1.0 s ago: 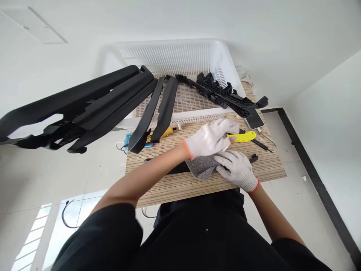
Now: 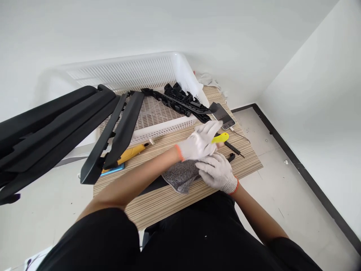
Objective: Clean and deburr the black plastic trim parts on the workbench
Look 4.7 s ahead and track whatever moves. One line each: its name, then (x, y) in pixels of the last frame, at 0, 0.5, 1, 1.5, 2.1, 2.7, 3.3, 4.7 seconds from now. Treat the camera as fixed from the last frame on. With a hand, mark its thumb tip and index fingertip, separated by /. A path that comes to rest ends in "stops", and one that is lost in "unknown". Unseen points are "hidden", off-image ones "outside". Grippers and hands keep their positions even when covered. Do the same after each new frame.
long black plastic trim strip: (166, 180) (171, 179) (176, 177) (176, 175) (176, 174) (172, 174) (176, 173) (181, 169)
gray cleaning cloth: (185, 173) (184, 161) (211, 154) (204, 153) (174, 157) (184, 155) (208, 149) (213, 150)
left hand: (220, 141)/(224, 121) (153, 189)/(148, 175) (149, 184)/(142, 184) (147, 184)/(134, 186) (149, 183)/(135, 186) (150, 179)/(138, 183) (147, 181)/(136, 184) (160, 178)/(145, 177)
right hand: (198, 171)/(194, 165) (170, 189)/(166, 174) (214, 169)/(207, 166) (199, 168)/(192, 163) (159, 179)/(158, 174) (170, 175)/(168, 172) (211, 162)/(204, 160) (211, 164)/(211, 162)

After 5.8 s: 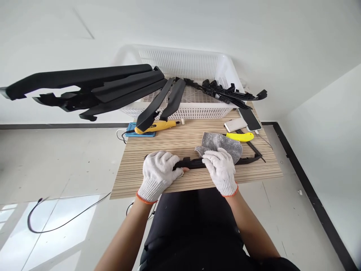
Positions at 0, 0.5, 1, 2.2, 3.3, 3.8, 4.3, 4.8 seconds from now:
long black plastic trim strip: (197, 163) (201, 162) (203, 159) (198, 163) (187, 176) (203, 170) (194, 168) (194, 167)
gray cleaning cloth: (220, 148) (205, 156) (203, 156) (201, 158) (190, 168) (191, 163) (180, 158) (201, 157)
left hand: (186, 165)/(175, 164) (179, 163)/(174, 166) (226, 147)/(231, 141) (191, 158)/(200, 156) (115, 153)/(144, 167) (159, 147)/(163, 145) (247, 117)/(243, 116) (214, 158)/(221, 159)
right hand: (203, 158)/(200, 157) (207, 161)/(203, 152) (206, 157)/(206, 153) (200, 160)/(200, 152) (195, 168)/(196, 168) (189, 164)/(195, 165) (195, 159)/(197, 158) unknown

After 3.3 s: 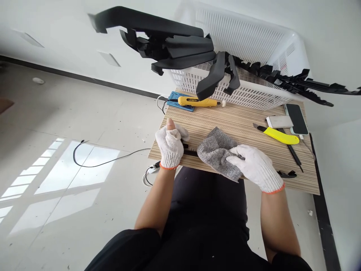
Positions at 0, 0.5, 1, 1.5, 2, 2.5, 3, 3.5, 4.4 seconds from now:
long black plastic trim strip: (226, 160) (233, 158) (222, 154) (225, 153) (228, 151) (220, 153) (218, 151) (219, 151) (221, 156)
gray cleaning cloth: (221, 153) (222, 148) (212, 140) (236, 145) (266, 151) (234, 150) (234, 149) (270, 152) (250, 155)
left hand: (166, 115)/(183, 138) (202, 122)/(205, 121) (295, 117)/(288, 115) (257, 150)/(263, 153) (203, 136)/(194, 146) (195, 135)/(186, 147) (193, 132)/(184, 144) (190, 133)/(184, 147) (197, 139)/(190, 152)
right hand: (227, 154)/(226, 155) (222, 149)/(225, 151) (226, 145)/(226, 145) unknown

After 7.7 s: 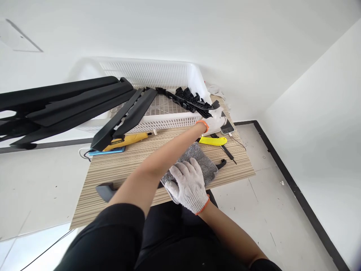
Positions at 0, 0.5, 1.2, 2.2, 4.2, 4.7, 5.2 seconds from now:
long black plastic trim strip: (161, 184) (167, 178) (172, 166) (168, 165) (173, 172) (177, 168) (178, 170)
gray cleaning cloth: (195, 167) (193, 169) (191, 159) (210, 147) (217, 167) stops
right hand: (167, 182)/(170, 170) (170, 181)/(173, 170) (167, 177)/(169, 158) (210, 155)/(204, 152) (212, 165)/(207, 161) (212, 163)/(206, 159) (216, 162)/(210, 157)

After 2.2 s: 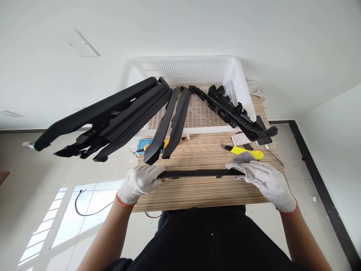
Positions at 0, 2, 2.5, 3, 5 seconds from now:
long black plastic trim strip: (200, 173) (204, 179) (208, 177) (209, 180) (198, 179)
gray cleaning cloth: (245, 163) (249, 184) (248, 183) (250, 184) (247, 168)
right hand: (246, 174)/(237, 166) (244, 180)/(238, 174) (243, 178)/(237, 172) (249, 178)/(242, 171) (255, 164)/(257, 154)

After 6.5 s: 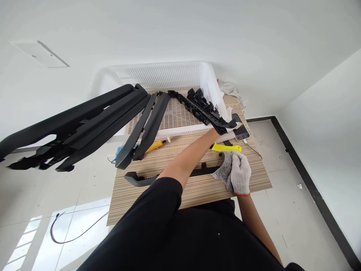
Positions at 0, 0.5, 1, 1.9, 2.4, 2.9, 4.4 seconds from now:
long black plastic trim strip: (189, 173) (187, 173) (186, 173) (193, 169) (195, 169) (196, 169) (193, 176)
gray cleaning cloth: (227, 170) (226, 170) (228, 168) (238, 171) (237, 172) (238, 171) (236, 166)
white rectangular power bank: (226, 137) (213, 140) (195, 144) (190, 144) stops
right hand: (235, 156)/(232, 153) (235, 156)/(232, 153) (237, 155)/(236, 152) (245, 157)/(242, 154) (245, 157)/(241, 153) (246, 158)/(242, 153) (244, 170)/(242, 161)

